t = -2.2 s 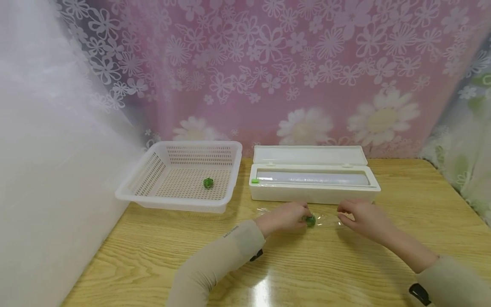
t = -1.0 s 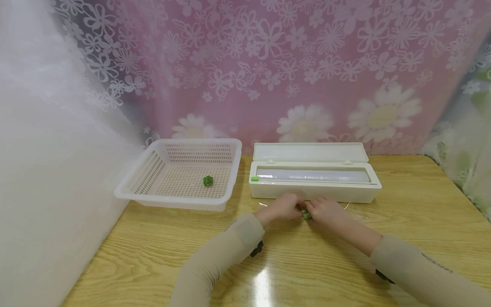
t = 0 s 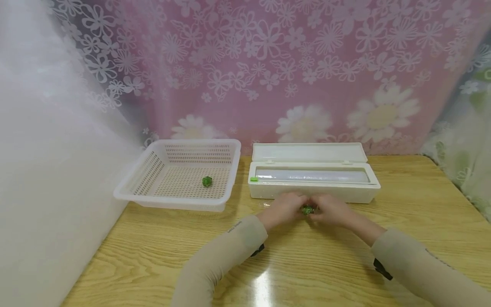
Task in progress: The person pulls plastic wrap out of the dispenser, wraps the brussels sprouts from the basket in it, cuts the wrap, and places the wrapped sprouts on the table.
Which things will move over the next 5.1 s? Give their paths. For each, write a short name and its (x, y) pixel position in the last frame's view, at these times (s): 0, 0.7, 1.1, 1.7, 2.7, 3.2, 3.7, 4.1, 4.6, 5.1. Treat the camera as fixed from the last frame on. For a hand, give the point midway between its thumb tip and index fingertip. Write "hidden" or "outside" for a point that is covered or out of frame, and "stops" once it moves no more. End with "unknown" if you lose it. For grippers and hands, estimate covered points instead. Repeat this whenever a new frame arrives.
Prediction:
sheet of clear plastic wrap: (308, 209) (307, 209) (305, 211) (303, 212) (301, 211) (302, 210) (296, 210) stops
left hand: (312, 209) (309, 210) (302, 209) (301, 210) (264, 175) (264, 177) stops
right hand: (313, 212) (314, 214) (314, 212) (320, 210) (319, 208) (316, 207) (307, 199) (285, 184) (261, 180) (256, 180)

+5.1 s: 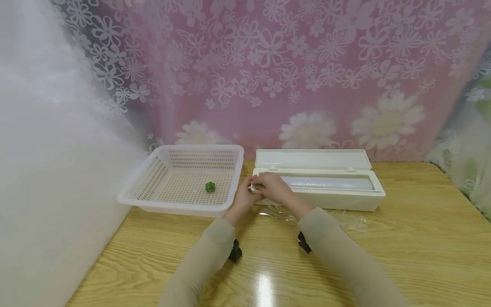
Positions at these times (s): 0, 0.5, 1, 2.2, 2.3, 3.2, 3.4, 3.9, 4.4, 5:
right hand: (259, 186) (264, 188) (265, 187) (291, 188) (294, 188) (314, 189) (318, 189) (335, 190) (346, 190) (349, 191)

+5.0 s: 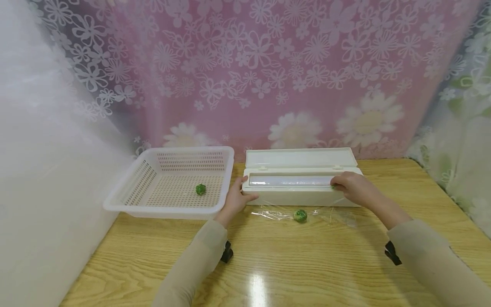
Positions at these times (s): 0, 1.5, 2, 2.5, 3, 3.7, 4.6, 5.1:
left hand: (258, 185) (258, 185) (258, 184) (258, 184) (258, 184) (257, 184) (294, 212) (299, 215)
right hand: (337, 187) (359, 187) (360, 187) (363, 187) (370, 187) (366, 188) (308, 217) (306, 219)

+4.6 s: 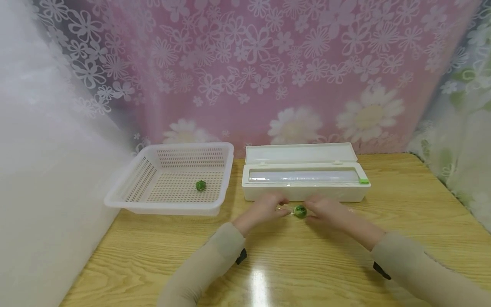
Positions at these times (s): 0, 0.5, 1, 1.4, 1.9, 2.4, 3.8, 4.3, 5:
brussels sprout: (300, 211) (299, 211) (302, 217) (308, 221) (308, 231) (308, 233) (309, 225) (309, 220) (308, 218)
sheet of clear plastic wrap: (298, 210) (298, 208) (300, 208) (303, 211) (304, 219) (304, 222) (309, 218) stops
left hand: (294, 208) (298, 211) (299, 217) (301, 224) (299, 230) (305, 230) (312, 221) (310, 222) (310, 215)
right hand: (308, 213) (305, 214) (306, 219) (313, 224) (314, 234) (314, 235) (317, 229) (314, 222) (318, 221)

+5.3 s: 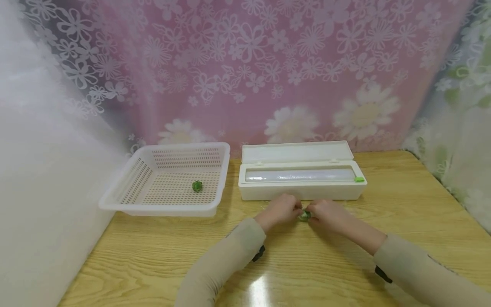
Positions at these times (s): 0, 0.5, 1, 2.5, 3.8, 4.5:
brussels sprout: (305, 216) (305, 209) (306, 207) (300, 196) (283, 175) (274, 173)
sheet of clear plastic wrap: (305, 214) (304, 208) (306, 206) (298, 196) (288, 187) (281, 188)
left hand: (306, 212) (307, 212) (305, 210) (301, 208) (289, 177) (276, 171)
right hand: (314, 218) (311, 214) (313, 210) (303, 202) (288, 179) (288, 175)

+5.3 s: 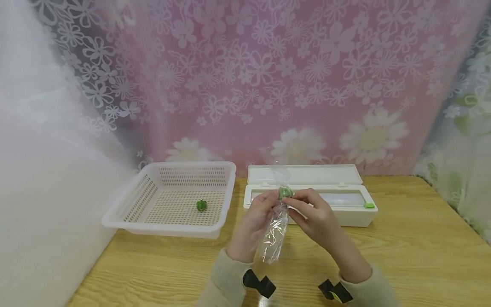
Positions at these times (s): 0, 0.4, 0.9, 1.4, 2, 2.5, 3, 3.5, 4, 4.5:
sheet of clear plastic wrap: (281, 210) (289, 208) (295, 201) (297, 200) (288, 187) (293, 190) (283, 192) (291, 197) (292, 197) (282, 193)
left hand: (286, 193) (290, 193) (292, 197) (292, 198) (290, 192) (291, 192) (292, 192) (296, 192) stops
right hand: (290, 205) (294, 203) (300, 202) (305, 202) (294, 199) (299, 198) (292, 201) (296, 197) (298, 199) (304, 194)

